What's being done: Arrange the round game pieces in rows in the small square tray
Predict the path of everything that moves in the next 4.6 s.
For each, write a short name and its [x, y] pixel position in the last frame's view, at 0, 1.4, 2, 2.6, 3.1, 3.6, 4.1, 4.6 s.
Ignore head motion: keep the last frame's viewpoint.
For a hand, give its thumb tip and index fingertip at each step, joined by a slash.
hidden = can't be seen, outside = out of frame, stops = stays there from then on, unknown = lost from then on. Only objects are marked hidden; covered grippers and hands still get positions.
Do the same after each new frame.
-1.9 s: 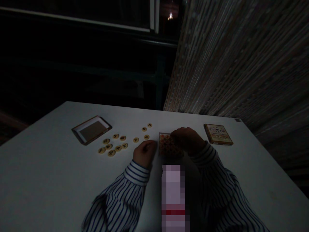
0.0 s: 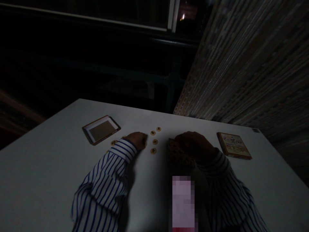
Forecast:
round wooden game piece: [145, 144] [167, 131] [174, 134] [178, 134] stops
left hand: [145, 145]/[145, 144] [170, 136]/[169, 130] [175, 138]/[176, 133] [177, 136]/[178, 132] [178, 134]/[179, 130] [178, 134]/[180, 131] [178, 134]/[178, 132] [177, 135]/[177, 132]
right hand: [180, 144]/[176, 141] [181, 143]/[177, 138] [184, 139]/[180, 138] [183, 137]/[179, 135] [183, 138]/[179, 133] stops

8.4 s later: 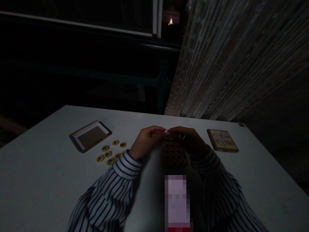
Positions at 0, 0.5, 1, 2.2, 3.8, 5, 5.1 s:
left hand: [167, 135]/[166, 131] [166, 133]/[165, 131] [165, 137]/[165, 131] [147, 133]/[147, 131] [146, 139]/[148, 135] [145, 138]/[145, 135] [144, 138]/[145, 135]
right hand: [172, 137]/[168, 133] [169, 141]/[165, 133] [167, 143]/[164, 138] [167, 153]/[165, 147] [164, 160]/[165, 157] [173, 143]/[172, 141] [173, 144]/[172, 142]

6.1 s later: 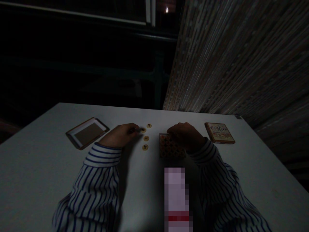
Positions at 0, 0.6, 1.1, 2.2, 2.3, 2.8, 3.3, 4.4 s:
round wooden game piece: [143, 130] [144, 130] [144, 131] [157, 126] [158, 128] [161, 128] [162, 128] [161, 126]
left hand: [139, 133]/[140, 131] [144, 140]/[145, 138] [148, 140]/[146, 141] [158, 129]/[161, 124] [159, 130]/[162, 124] [162, 133]/[165, 127] [161, 129]/[162, 126] [159, 127]/[161, 121]
right hand: [171, 136]/[169, 135] [168, 138]/[166, 136] [168, 138]/[165, 136] [167, 131]/[165, 131] [166, 130]/[164, 129] [166, 130]/[163, 127] [167, 130]/[163, 128] [167, 130]/[163, 125]

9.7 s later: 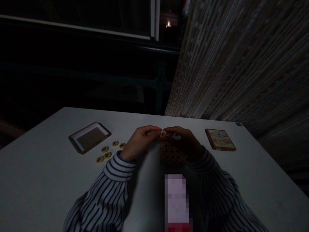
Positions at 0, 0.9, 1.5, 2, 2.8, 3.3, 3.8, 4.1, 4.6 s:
left hand: [162, 132]/[163, 131] [162, 134]/[162, 131] [162, 137]/[162, 133] [157, 136]/[158, 132] [157, 139]/[159, 137] [157, 140]/[159, 139] stops
right hand: [167, 139]/[163, 132] [165, 142]/[162, 133] [164, 144]/[162, 137] [166, 148]/[163, 146] [164, 153]/[163, 150] [164, 154]/[163, 149] [164, 154]/[164, 151] [165, 154]/[164, 152] [165, 155]/[163, 155]

